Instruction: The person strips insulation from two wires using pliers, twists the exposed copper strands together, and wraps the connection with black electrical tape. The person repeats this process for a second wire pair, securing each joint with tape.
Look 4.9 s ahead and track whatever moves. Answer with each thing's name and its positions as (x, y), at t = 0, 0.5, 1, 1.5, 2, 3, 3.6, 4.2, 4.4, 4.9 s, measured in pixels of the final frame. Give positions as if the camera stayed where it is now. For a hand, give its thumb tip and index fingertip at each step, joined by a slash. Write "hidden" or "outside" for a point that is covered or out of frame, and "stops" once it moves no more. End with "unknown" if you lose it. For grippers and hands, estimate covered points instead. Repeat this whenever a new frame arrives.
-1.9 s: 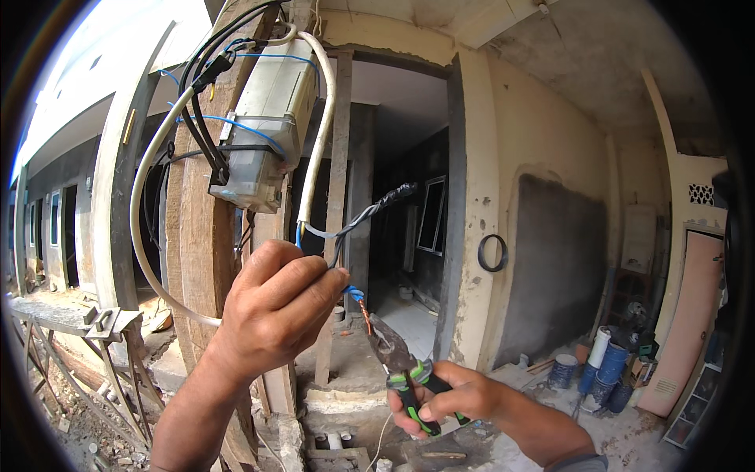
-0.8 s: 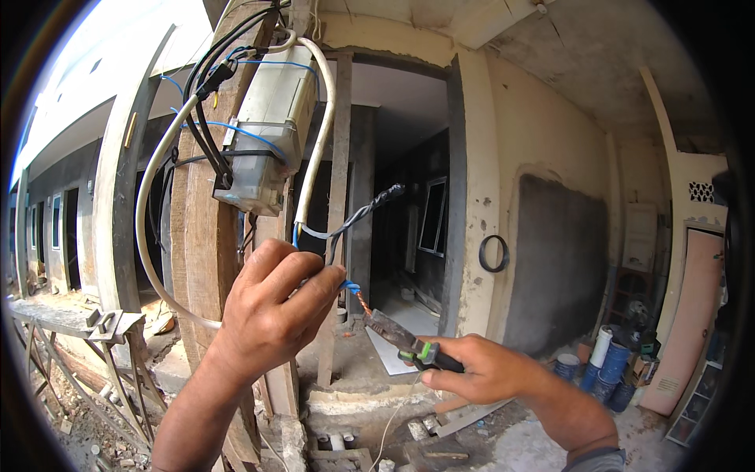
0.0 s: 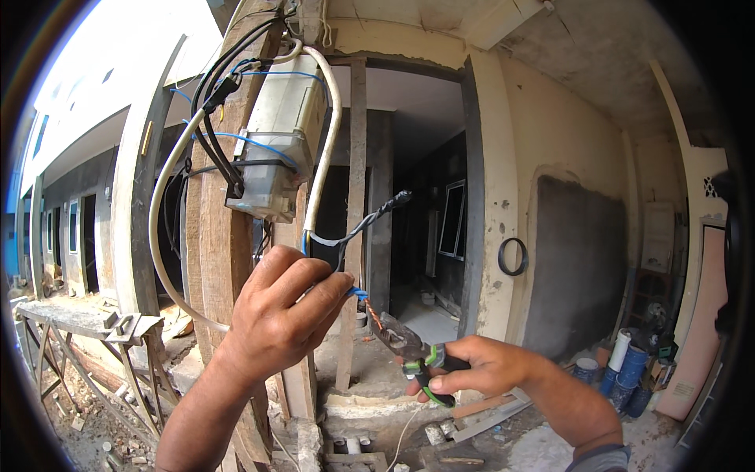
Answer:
green and black pliers: (418, 356) (397, 390) (392, 406) (445, 343) (443, 334) (445, 340) (434, 338) (395, 383) (391, 389) (387, 331)
left hand: (342, 296)/(347, 276) (340, 295)/(347, 277) (335, 296)/(342, 276) (339, 296)/(349, 276) (338, 298)/(348, 275) (344, 290)/(349, 276) (346, 291)/(351, 275) (341, 295)/(346, 275) (337, 293)/(345, 271) (349, 282)/(356, 269)
right hand: (429, 385)/(410, 381) (426, 441)/(381, 442) (397, 442)/(353, 422) (461, 376)/(449, 329) (462, 364)/(453, 321) (454, 381)/(437, 355) (453, 368)/(443, 329) (422, 429)/(366, 430) (393, 431)/(352, 408) (374, 344)/(407, 307)

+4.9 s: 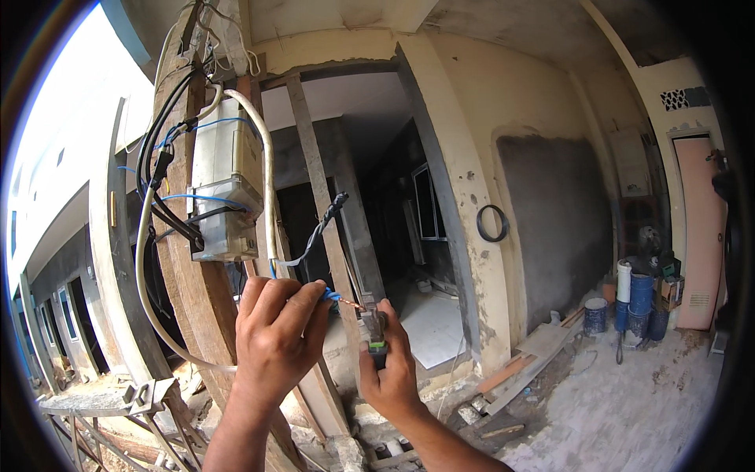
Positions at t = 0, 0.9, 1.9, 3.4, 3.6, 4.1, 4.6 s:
green and black pliers: (374, 333) (368, 335) (338, 370) (328, 376) (327, 378) (369, 383) (392, 279)
white cables with twisted blue wire ends: (332, 295) (329, 297) (305, 308) (301, 313) (299, 314) (309, 315) (325, 308)
left hand: (319, 299)/(320, 286) (316, 305)/(315, 285) (289, 315)/(294, 295) (289, 329)/(298, 301) (282, 328)/(296, 302) (296, 324)/(302, 301) (308, 316)/(309, 296)
right hand: (366, 348)/(385, 306) (359, 342)/(370, 308) (343, 411)/(306, 410) (358, 424)/(321, 434) (352, 422)/(324, 435) (384, 412)/(338, 411) (396, 267)/(375, 230)

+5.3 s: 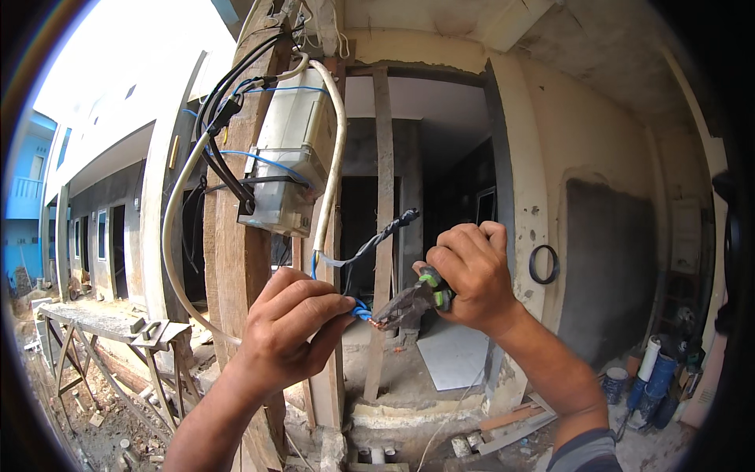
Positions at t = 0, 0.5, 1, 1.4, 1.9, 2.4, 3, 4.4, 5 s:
green and black pliers: (425, 294) (426, 321) (415, 380) (444, 369) (484, 350) (487, 330) (484, 347) (447, 463) outside
white cables with twisted blue wire ends: (361, 310) (363, 309) (361, 307) (383, 299) (393, 300) (395, 299) (396, 305) (376, 294) hidden
left hand: (345, 314)/(350, 301) (343, 312)/(345, 301) (337, 312)/(344, 300) (349, 316)/(353, 285) (357, 309)/(360, 288) (356, 309)/(360, 289) (357, 314)/(361, 294) (276, 370)/(273, 352) outside
right hand: (419, 272)/(432, 262) (435, 330)/(431, 308) (404, 409)/(382, 406) outside (490, 402)/(474, 374) (493, 378)/(477, 366) (483, 397)/(456, 392) outside/(431, 467) outside

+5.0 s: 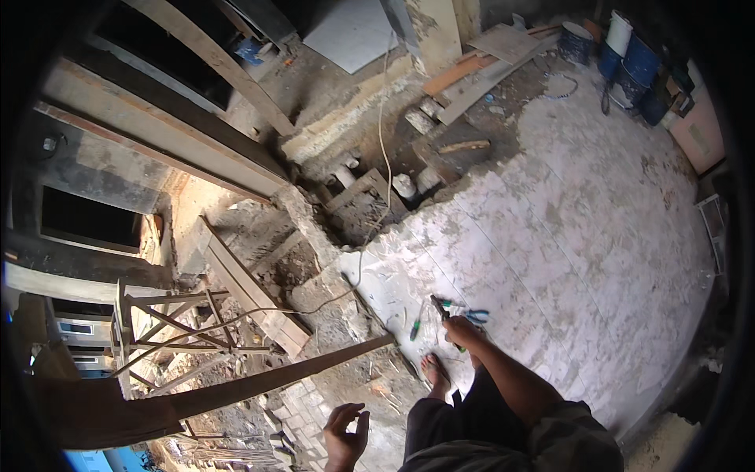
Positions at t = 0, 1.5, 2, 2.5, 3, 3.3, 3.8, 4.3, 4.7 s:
green and black pliers: (446, 316) (474, 297) (474, 297) (474, 297) (474, 297) (474, 297) (474, 297) hidden hidden
black electrical tape roll: hidden hidden hidden (349, 371) (180, 462) outside outside hidden hidden
left hand: (366, 414)/(361, 407) (424, 344)/(415, 340) (392, 357)/(393, 349) (336, 377)/(332, 367) (199, 464)/outside outside/(133, 467) outside unknown
right hand: (437, 327)/(445, 333) (436, 388)/(434, 388) (404, 378)/(398, 362) (352, 407)/(342, 386) outside outside outside unknown

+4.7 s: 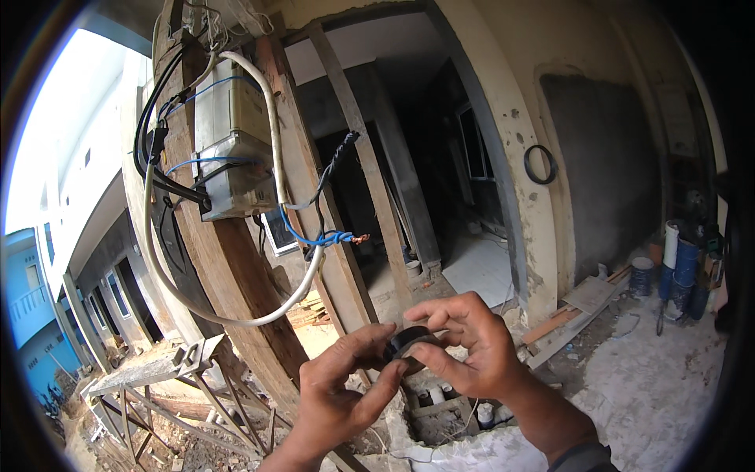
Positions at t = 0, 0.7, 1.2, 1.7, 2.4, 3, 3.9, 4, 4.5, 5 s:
black electrical tape roll: (412, 345) (400, 275) (355, 213) (371, 229) (366, 208) (368, 205) (374, 250) (371, 264) (376, 261) (382, 257)
left hand: (397, 368)/(384, 327) (351, 301)/(351, 292) (321, 236)/(323, 227) (330, 244)/(337, 230) (332, 246)/(334, 233) (338, 245)/(338, 226) (329, 245)/(333, 227) stops
right hand: (415, 354)/(423, 323) (416, 306)/(413, 282) (367, 235)/(360, 216) (376, 256)/(371, 233) (379, 244)/(362, 204) (388, 242)/(366, 205) (381, 275)/(378, 255) (378, 286)/(378, 280) (378, 276)/(376, 250) (380, 294)/(381, 267)

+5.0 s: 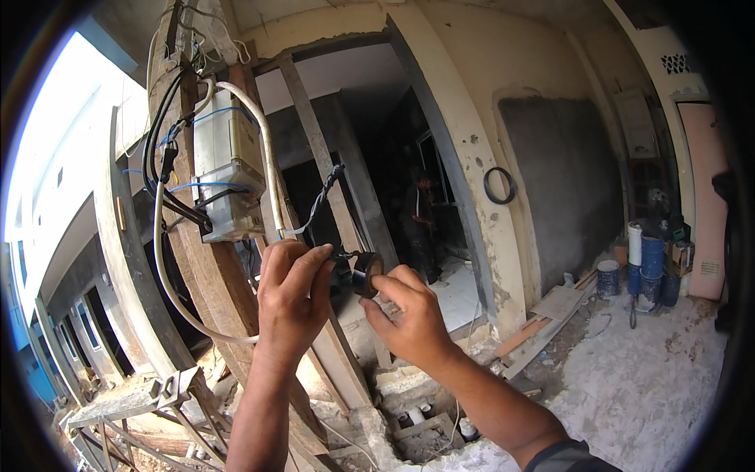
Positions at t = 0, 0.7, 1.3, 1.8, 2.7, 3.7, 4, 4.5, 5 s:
black electrical tape roll: (367, 274) (351, 280) (335, 234) (351, 262) (344, 275) (343, 288) (319, 247) (345, 276) (348, 239)
left hand: (322, 265)/(325, 246) (324, 265)/(325, 244) (322, 267)/(322, 250) (321, 264)/(323, 248) (319, 263)/(316, 254) (318, 262)/(296, 271) (316, 271)/(298, 277) (316, 268)/(323, 251) (320, 268)/(322, 247)
right hand: (367, 306)/(366, 283) (348, 304)/(353, 290) (371, 262)/(343, 226) (346, 290)/(351, 276) (346, 299)/(346, 286) (334, 313)/(343, 304) (335, 256)/(325, 248) (344, 302)/(351, 284) (355, 274)/(351, 240)

